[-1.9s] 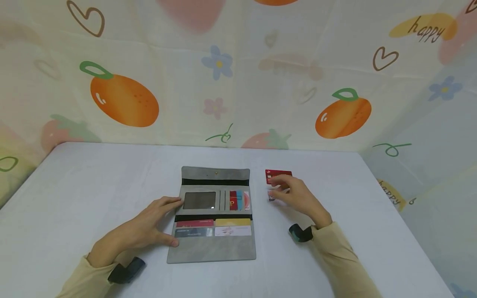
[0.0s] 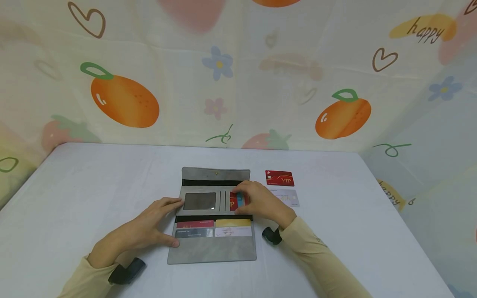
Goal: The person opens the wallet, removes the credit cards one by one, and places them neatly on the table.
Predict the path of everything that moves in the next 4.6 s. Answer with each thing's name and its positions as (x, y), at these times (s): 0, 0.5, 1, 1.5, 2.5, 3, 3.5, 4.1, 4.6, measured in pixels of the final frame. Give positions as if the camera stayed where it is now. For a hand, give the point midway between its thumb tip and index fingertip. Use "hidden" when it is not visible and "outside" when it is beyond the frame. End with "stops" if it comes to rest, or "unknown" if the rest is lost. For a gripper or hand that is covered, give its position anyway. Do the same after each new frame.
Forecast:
red VIP card: (233, 201) (234, 201) (234, 201) (235, 201) (239, 201) (240, 202) (241, 203) stops
right hand: (229, 202) (229, 202) (230, 203) (233, 202) (238, 203) (239, 201) (242, 202) stops

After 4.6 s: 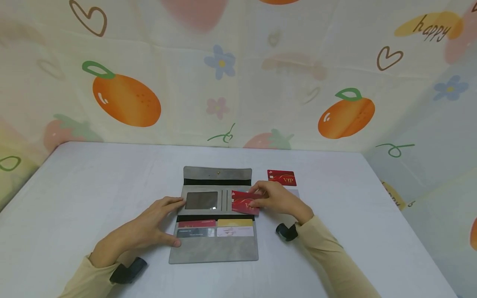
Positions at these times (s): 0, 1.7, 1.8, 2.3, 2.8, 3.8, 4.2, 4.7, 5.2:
red VIP card: (245, 203) (278, 214) (281, 214) (289, 218) stops
right hand: (245, 199) (277, 206) (280, 206) (287, 210) (289, 213) (292, 212) (290, 213) (288, 210) (278, 206)

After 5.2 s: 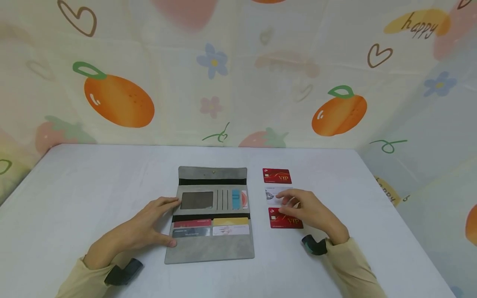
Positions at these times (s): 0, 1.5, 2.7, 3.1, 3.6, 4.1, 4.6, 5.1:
right hand: (273, 204) (233, 201) (231, 203) (233, 203) (236, 201) stops

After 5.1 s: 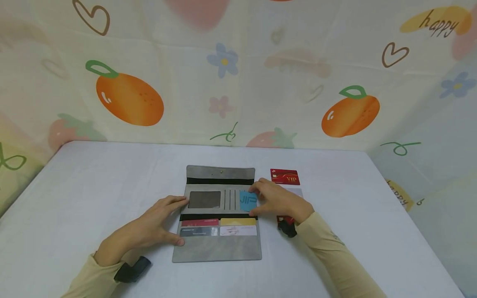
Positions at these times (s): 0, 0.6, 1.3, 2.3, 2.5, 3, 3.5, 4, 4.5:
blue VIP card: (248, 200) (251, 200) (254, 203) (264, 204) (269, 206) (281, 221) (292, 233) (298, 247) (300, 249)
right hand: (244, 203) (249, 201) (257, 201) (269, 200) (274, 203) (286, 217) (295, 227) (301, 240) (301, 239)

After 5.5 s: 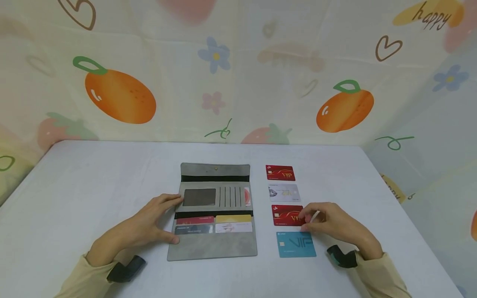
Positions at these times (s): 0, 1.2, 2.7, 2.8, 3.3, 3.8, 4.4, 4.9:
right hand: (295, 223) (257, 208) (241, 197) stops

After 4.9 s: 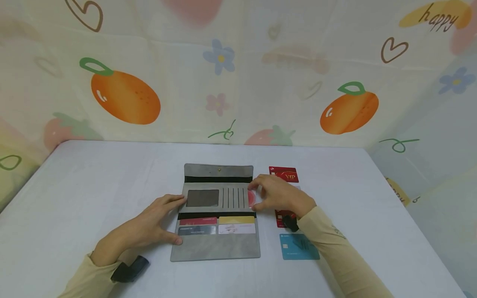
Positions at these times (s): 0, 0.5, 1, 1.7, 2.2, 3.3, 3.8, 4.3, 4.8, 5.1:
white card with pink circles: (252, 198) (255, 197) (255, 198) (259, 198) (263, 198) (279, 182) (294, 175) (309, 171) (318, 173) (318, 174)
right hand: (246, 199) (250, 199) (253, 200) (256, 197) (264, 195) (281, 179) (298, 172) (317, 165) (326, 166) (323, 170)

